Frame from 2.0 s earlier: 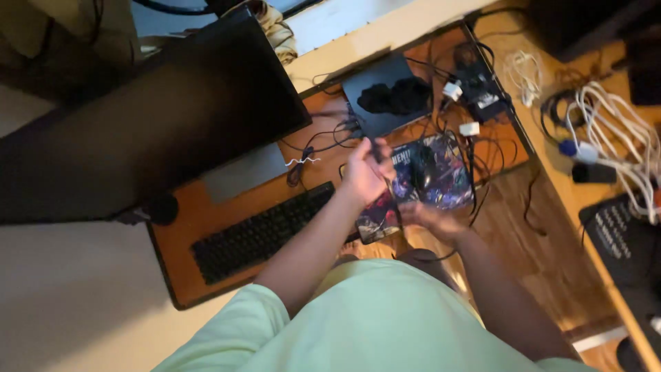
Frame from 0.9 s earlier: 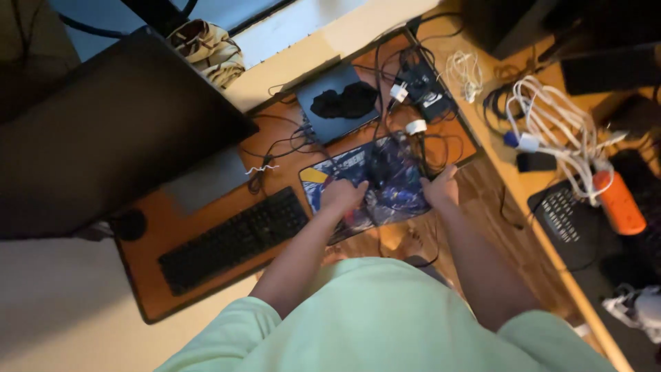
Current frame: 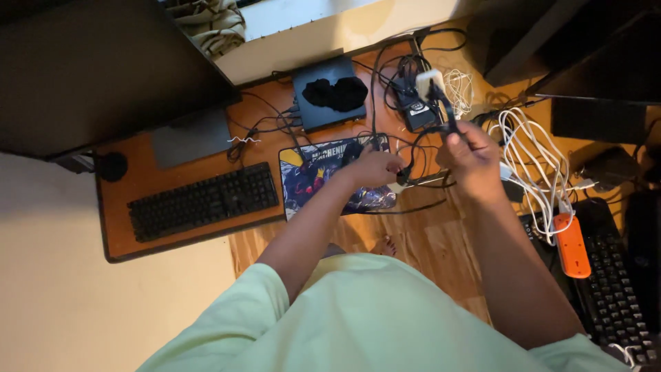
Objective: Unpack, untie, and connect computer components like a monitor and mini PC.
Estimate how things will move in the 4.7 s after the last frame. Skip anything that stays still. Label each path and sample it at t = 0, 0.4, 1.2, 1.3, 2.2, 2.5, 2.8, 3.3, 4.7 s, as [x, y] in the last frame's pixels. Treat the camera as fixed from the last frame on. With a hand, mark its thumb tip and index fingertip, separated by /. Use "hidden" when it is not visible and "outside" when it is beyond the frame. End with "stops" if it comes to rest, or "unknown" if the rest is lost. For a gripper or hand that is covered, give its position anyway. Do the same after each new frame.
black power cord with large white plug: [436, 92] [459, 106] [355, 154] [363, 183] [484, 217] [414, 186] [351, 146] [409, 164] [397, 189]
black power cord with small white plug: [400, 181] [391, 172] [381, 125] [396, 162] [412, 165] [418, 166] [355, 126] [426, 134] [365, 40]
left hand: [391, 175]/[402, 162] [375, 184]/[397, 162] [369, 168]/[367, 137] [373, 192]/[380, 156] [306, 110]/[301, 103] [312, 129]/[316, 130] [352, 243]/[361, 237] [298, 211]/[327, 196] [365, 66]/[380, 71]
right hand: [453, 139]/[443, 133] [436, 160]/[433, 145] [381, 186]/[376, 164] [376, 192]/[375, 160] [606, 211]/[598, 221] [426, 180]/[433, 181] [357, 142]/[354, 137] [400, 167]/[411, 140] [405, 194]/[405, 185]

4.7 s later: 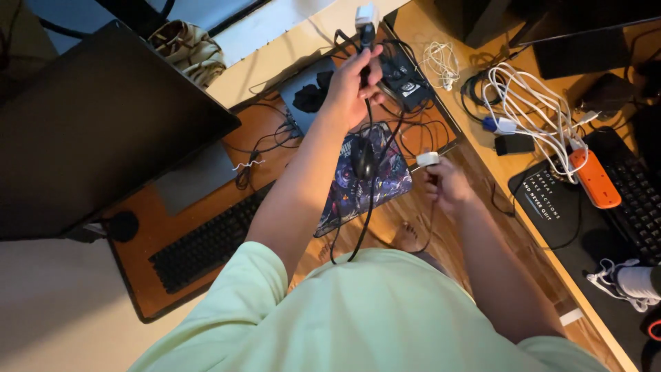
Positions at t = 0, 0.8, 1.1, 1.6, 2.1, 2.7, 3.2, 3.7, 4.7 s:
black power cord with large white plug: [429, 162] [419, 122] [414, 108] [439, 126] [419, 132] [406, 111] [481, 91] [469, 94] [457, 98]
black power cord with small white plug: [366, 23] [355, 52] [380, 60] [414, 124] [398, 124] [250, 143] [238, 158] stops
left hand: [367, 51]/[381, 52] [367, 92]/[371, 80] [357, 84]/[362, 86] [337, 60]/[334, 44] [399, 113]/[422, 133] [271, 152]/[276, 155] [322, 151]/[314, 121] [316, 142]/[306, 156] [377, 84]/[396, 89]
right hand: [430, 168]/[426, 160] [407, 137]/[414, 104] [407, 123]/[405, 105] [433, 133]/[432, 122] [420, 147]/[405, 127] [413, 105]/[414, 98] [453, 93]/[474, 70] unknown

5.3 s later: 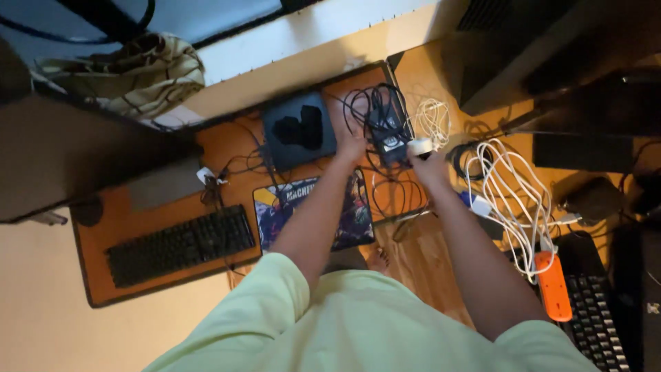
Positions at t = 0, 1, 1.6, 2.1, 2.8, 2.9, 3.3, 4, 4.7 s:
black power cord with large white plug: [420, 151] [388, 133] [339, 167] [338, 172] [392, 124] [399, 123] [408, 121] [398, 122] [395, 133]
black power adapter brick: [387, 134] [368, 129] [350, 127] [340, 125] [366, 134] [373, 134] [380, 129] [371, 132] [355, 122]
left hand: [359, 123]/[348, 111] [364, 125]/[363, 118] [345, 120]/[369, 123] [315, 110]/[349, 106] [361, 119]/[348, 115] [361, 125]/[353, 113] [355, 137]/[354, 135] [362, 138]/[361, 133] [352, 130]/[349, 127]
right hand: [411, 151]/[418, 157] [375, 143]/[380, 136] [341, 179]/[345, 145] [355, 179]/[344, 162] [379, 132]/[382, 121] [386, 129]/[387, 122] [395, 126]/[393, 119] [386, 135]/[388, 123] [354, 171]/[364, 141]

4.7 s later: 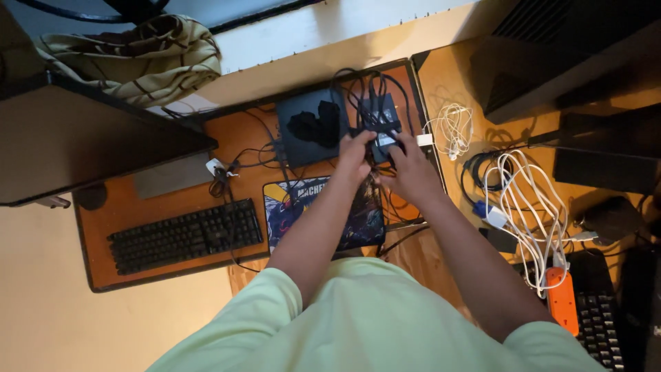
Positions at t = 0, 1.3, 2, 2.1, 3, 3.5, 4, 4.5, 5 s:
black power adapter brick: [381, 127] [379, 135] [383, 146] [381, 147] [373, 139] [376, 130] [399, 144] [396, 149] [405, 152]
left hand: [375, 134]/[372, 130] [376, 129]/[383, 124] [381, 154]/[387, 143] [382, 159]/[390, 145] [370, 146]/[371, 134] [378, 136]/[367, 122] [369, 134]/[356, 129] [377, 124]/[382, 113] [381, 128]/[372, 118]
right hand: [378, 179]/[392, 149] [389, 180]/[400, 169] [385, 127]/[399, 109] [384, 125]/[396, 109] [386, 120]/[393, 108] [395, 163]/[406, 154] [423, 159]/[427, 153] [430, 156]/[436, 149] [436, 164]/[442, 159]

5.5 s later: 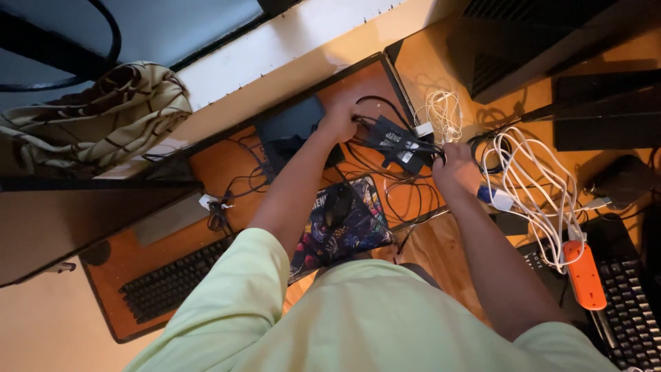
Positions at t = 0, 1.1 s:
right hand: [439, 158]/[445, 149] [438, 164]/[431, 151]

